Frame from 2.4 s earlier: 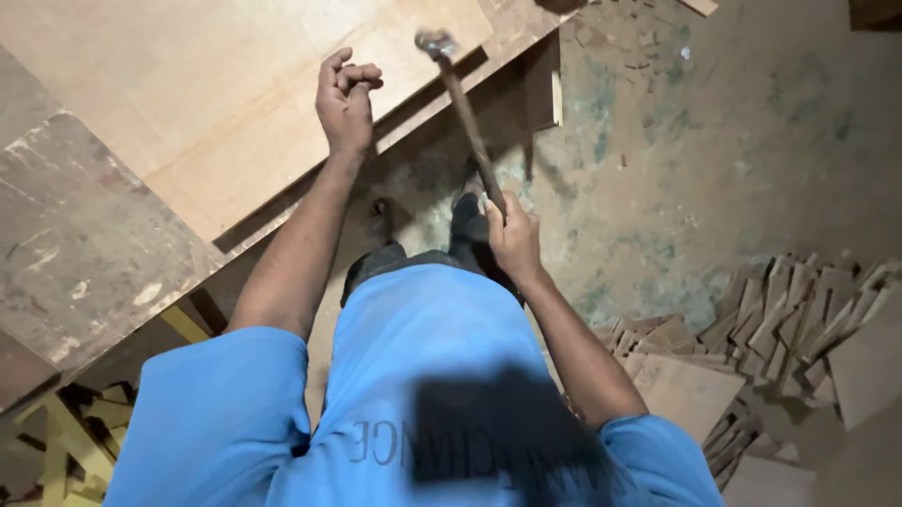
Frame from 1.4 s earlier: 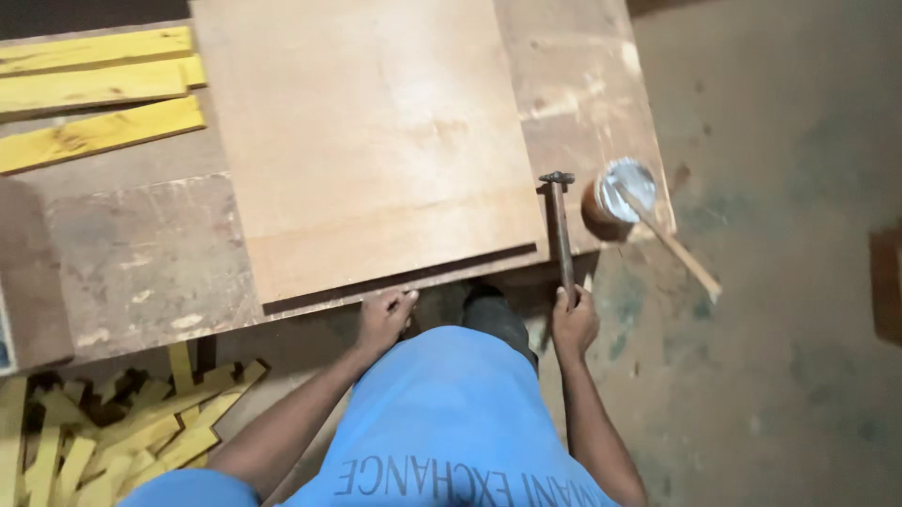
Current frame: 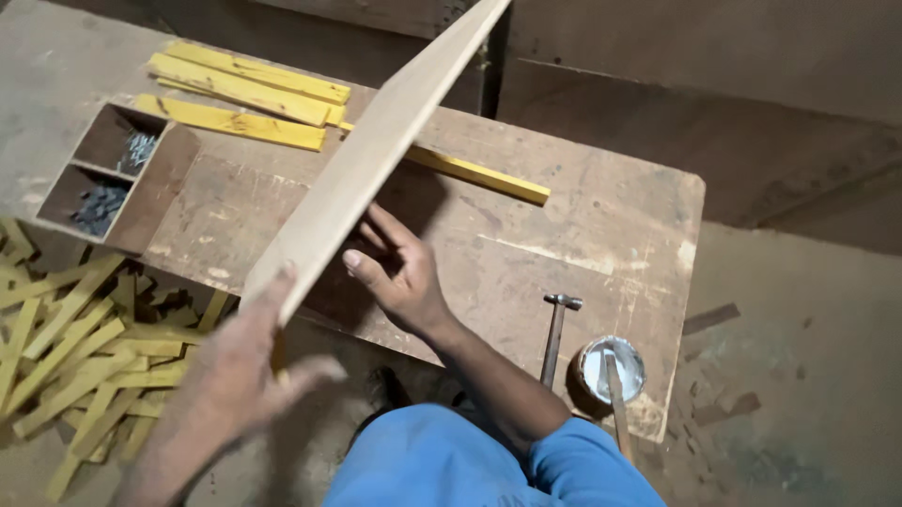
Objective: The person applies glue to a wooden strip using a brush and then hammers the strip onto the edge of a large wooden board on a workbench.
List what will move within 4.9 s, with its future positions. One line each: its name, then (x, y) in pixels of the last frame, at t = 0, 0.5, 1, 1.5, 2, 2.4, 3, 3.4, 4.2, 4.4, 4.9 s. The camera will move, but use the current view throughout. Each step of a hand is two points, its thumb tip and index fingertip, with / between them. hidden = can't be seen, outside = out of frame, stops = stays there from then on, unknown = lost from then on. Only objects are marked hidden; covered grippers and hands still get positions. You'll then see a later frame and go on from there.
large plywood board: (374, 155) (276, 243) (278, 285) (365, 187) (468, 142) (457, 149) (449, 189) (406, 216) (445, 218) (440, 214) (440, 205)
yellow wooden strip: (462, 169) (462, 169) (462, 169) (120, 1) hidden hidden hidden (408, 378) (298, 403) (290, 410) (271, 414)
left hand: (316, 361)/(284, 269) (20, 386)/(48, 340) outside (164, 21)/(156, 7) (358, 107)/(364, 93) (379, 119)/(390, 110) (327, 246)/(338, 240) (290, 357)/(300, 354) (194, 384)/(216, 376) (180, 389)/(205, 381) (158, 389)/(185, 381)
right hand: (355, 258)/(368, 208) (484, 161)/(423, 158) (482, 236)/(443, 242) (508, 287)/(504, 252) (501, 244)/(496, 242) (520, 197)/(518, 201) (469, 290)/(479, 278) (422, 308)/(415, 308) (424, 323)/(426, 318) (413, 322)/(418, 317) (412, 307)/(421, 306)

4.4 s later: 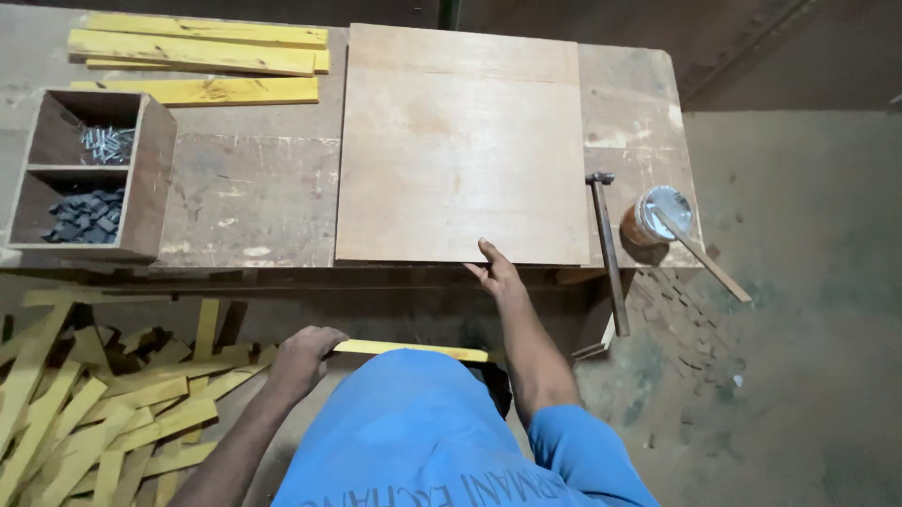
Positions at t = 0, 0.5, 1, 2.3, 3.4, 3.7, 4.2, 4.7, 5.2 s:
yellow wooden strip: (409, 348) (393, 358) (402, 340) (609, 246) (551, 224) (531, 221) (540, 242) (629, 240) (621, 236)
wooden glue applicator stick: (702, 256) (702, 256) (702, 256) (702, 256) (702, 256) (702, 256) (683, 237) (691, 263) (701, 258)
left hand: (319, 356)/(340, 338) (294, 365)/(318, 348) (300, 351)/(314, 334) (775, 276)/(751, 190) (464, 263)/(469, 262) (434, 246)/(461, 248) (533, 282)/(532, 288) (748, 243)/(728, 265) (731, 240)/(713, 265)
right hand: (481, 238)/(475, 237) (471, 227)/(471, 228) (511, 249)/(508, 261) (644, 270)/(647, 252) (653, 198)/(632, 206) (609, 190)/(596, 204) (678, 228)/(684, 219) (704, 269)/(700, 260) (717, 260)/(710, 257)

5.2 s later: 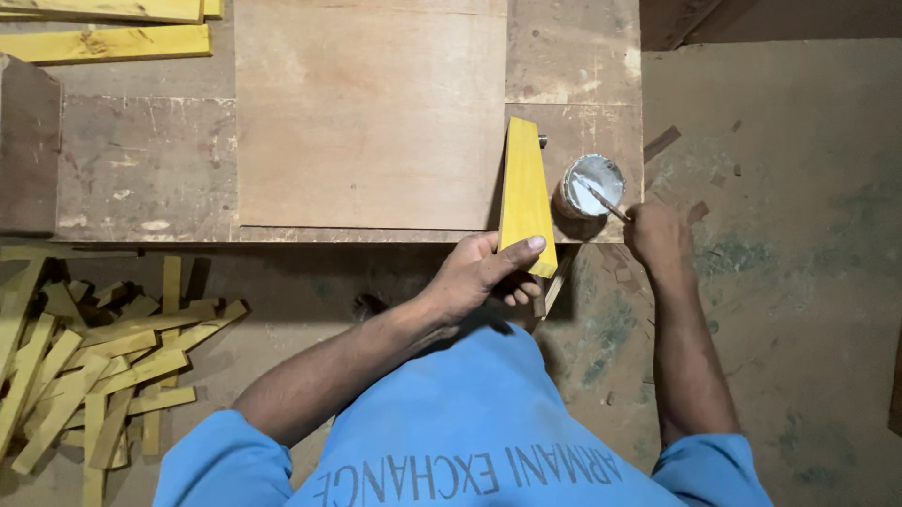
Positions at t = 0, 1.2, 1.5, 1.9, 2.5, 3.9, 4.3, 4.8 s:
yellow wooden strip: (526, 197) (502, 175) (485, 176) (436, 158) (363, 77) (326, 205) (326, 198) (288, 192)
wooden glue applicator stick: (626, 218) (625, 208) (638, 218) (644, 227) (643, 238) (608, 242) (503, 252) (347, 232)
left hand: (536, 243)/(536, 265) (536, 239)/(529, 238) (470, 223)/(475, 220) (360, 189)/(363, 190) (318, 78)/(318, 31) (225, 224)/(213, 210) (215, 225)/(204, 220) (190, 217)/(192, 204)
right hand: (633, 224)/(630, 219) (638, 215)/(624, 204) (645, 228)/(628, 213) (647, 235)/(640, 219) (642, 244)/(641, 229) (616, 265)/(610, 260) (508, 268)/(508, 263) (362, 271)/(368, 251)

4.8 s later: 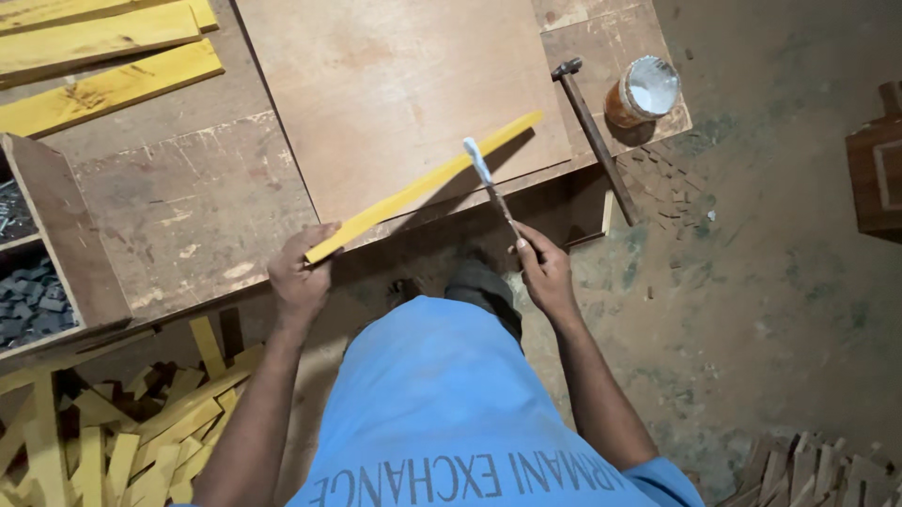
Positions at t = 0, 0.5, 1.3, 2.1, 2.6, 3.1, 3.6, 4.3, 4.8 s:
yellow wooden strip: (426, 186) (511, 190) (542, 169) (457, 168) (452, 170) stops
wooden glue applicator stick: (502, 207) (616, 201) (607, 202) (564, 175) (589, 162) (608, 160) (605, 146) (607, 142) (569, 189)
left hand: (331, 245)/(332, 230) (512, 277)/(499, 244) (540, 236)/(526, 209) (350, 244)/(354, 223) (350, 244)/(344, 228) (350, 244)/(339, 230) (352, 246)/(339, 232) (355, 248)/(341, 235) (358, 246)/(348, 230)
right hand: (521, 241)/(515, 222) (612, 234)/(608, 217) (616, 232)/(608, 213) (581, 196)/(576, 179) (596, 180)/(596, 167) (609, 168)/(612, 157) (602, 167)/(603, 139) (607, 155)/(604, 133) (580, 202)/(576, 188)

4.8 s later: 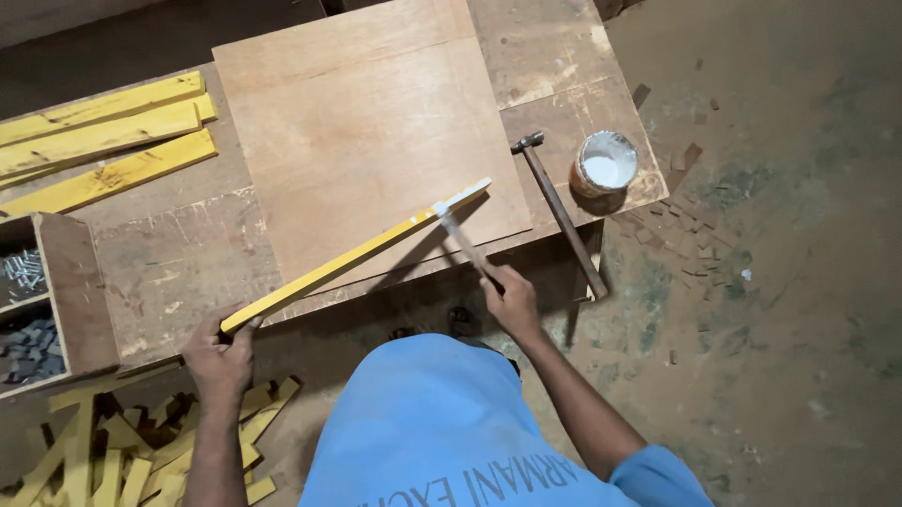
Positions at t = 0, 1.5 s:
wooden glue applicator stick: (481, 263) (426, 258)
right hand: (490, 277)/(489, 262) (448, 278)/(436, 260)

